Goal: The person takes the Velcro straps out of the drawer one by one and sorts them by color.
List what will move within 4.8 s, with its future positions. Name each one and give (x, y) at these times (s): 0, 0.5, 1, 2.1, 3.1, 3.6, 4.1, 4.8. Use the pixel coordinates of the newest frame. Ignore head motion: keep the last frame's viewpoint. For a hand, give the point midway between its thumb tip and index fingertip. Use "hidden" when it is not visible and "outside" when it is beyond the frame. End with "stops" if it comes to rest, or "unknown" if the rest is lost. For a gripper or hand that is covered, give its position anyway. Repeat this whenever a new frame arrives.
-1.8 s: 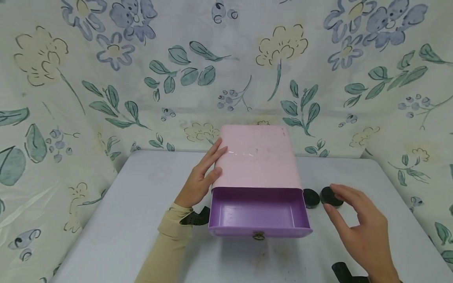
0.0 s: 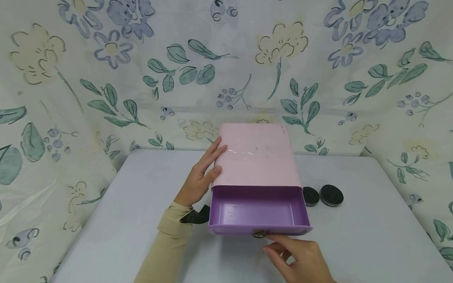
purple top drawer: (259, 213) (259, 213) (259, 212) (259, 203) (257, 193) stops
right hand: (250, 242) (244, 243) (242, 239) (243, 220) (240, 202) (240, 198) (242, 202) (246, 212)

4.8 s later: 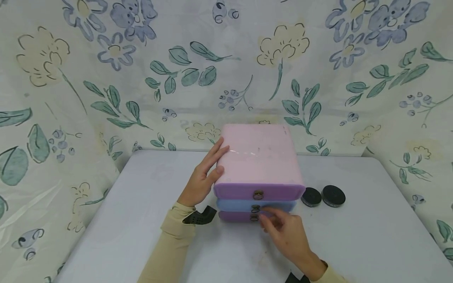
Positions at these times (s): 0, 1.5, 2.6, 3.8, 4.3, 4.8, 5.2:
blue middle drawer: (255, 206) (255, 207) (256, 211) (258, 223) stops
right hand: (248, 213) (241, 214) (242, 223) (243, 251) (244, 257) (246, 261) (250, 267)

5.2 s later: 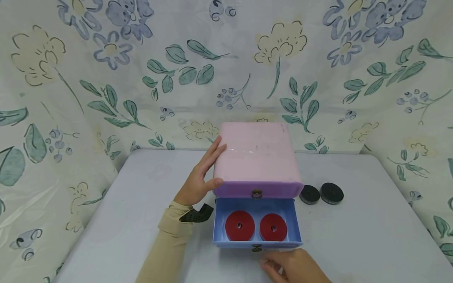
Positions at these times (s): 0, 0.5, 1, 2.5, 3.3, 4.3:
right hand: (249, 266) (248, 265) (258, 245) (259, 226) (260, 230) (262, 221)

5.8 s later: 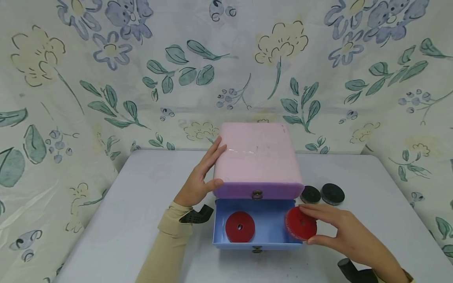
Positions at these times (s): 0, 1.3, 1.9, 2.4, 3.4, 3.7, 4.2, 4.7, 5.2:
smaller red Velcro roll: (301, 223) (316, 211) (315, 212) (313, 212) (312, 216) stops
right hand: (289, 222) (304, 213) (303, 213) (300, 214) (299, 216) (300, 216) (302, 210) (295, 210) (275, 214)

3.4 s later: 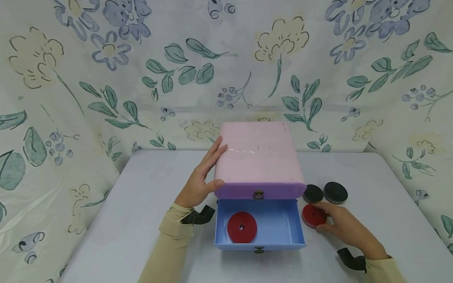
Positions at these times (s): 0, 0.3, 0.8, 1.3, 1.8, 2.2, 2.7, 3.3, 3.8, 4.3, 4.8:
right hand: (301, 216) (302, 215) (304, 209) (297, 210) (277, 214) (257, 220) (243, 220) (234, 222) (236, 222) (235, 222) (233, 224)

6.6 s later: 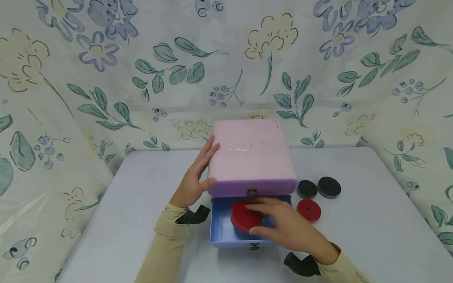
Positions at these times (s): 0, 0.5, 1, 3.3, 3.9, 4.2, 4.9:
larger red Velcro roll: (246, 216) (259, 220) (279, 220) (331, 201) (334, 203) (335, 204) (334, 207)
right hand: (234, 217) (248, 221) (268, 221) (317, 204) (320, 205) stops

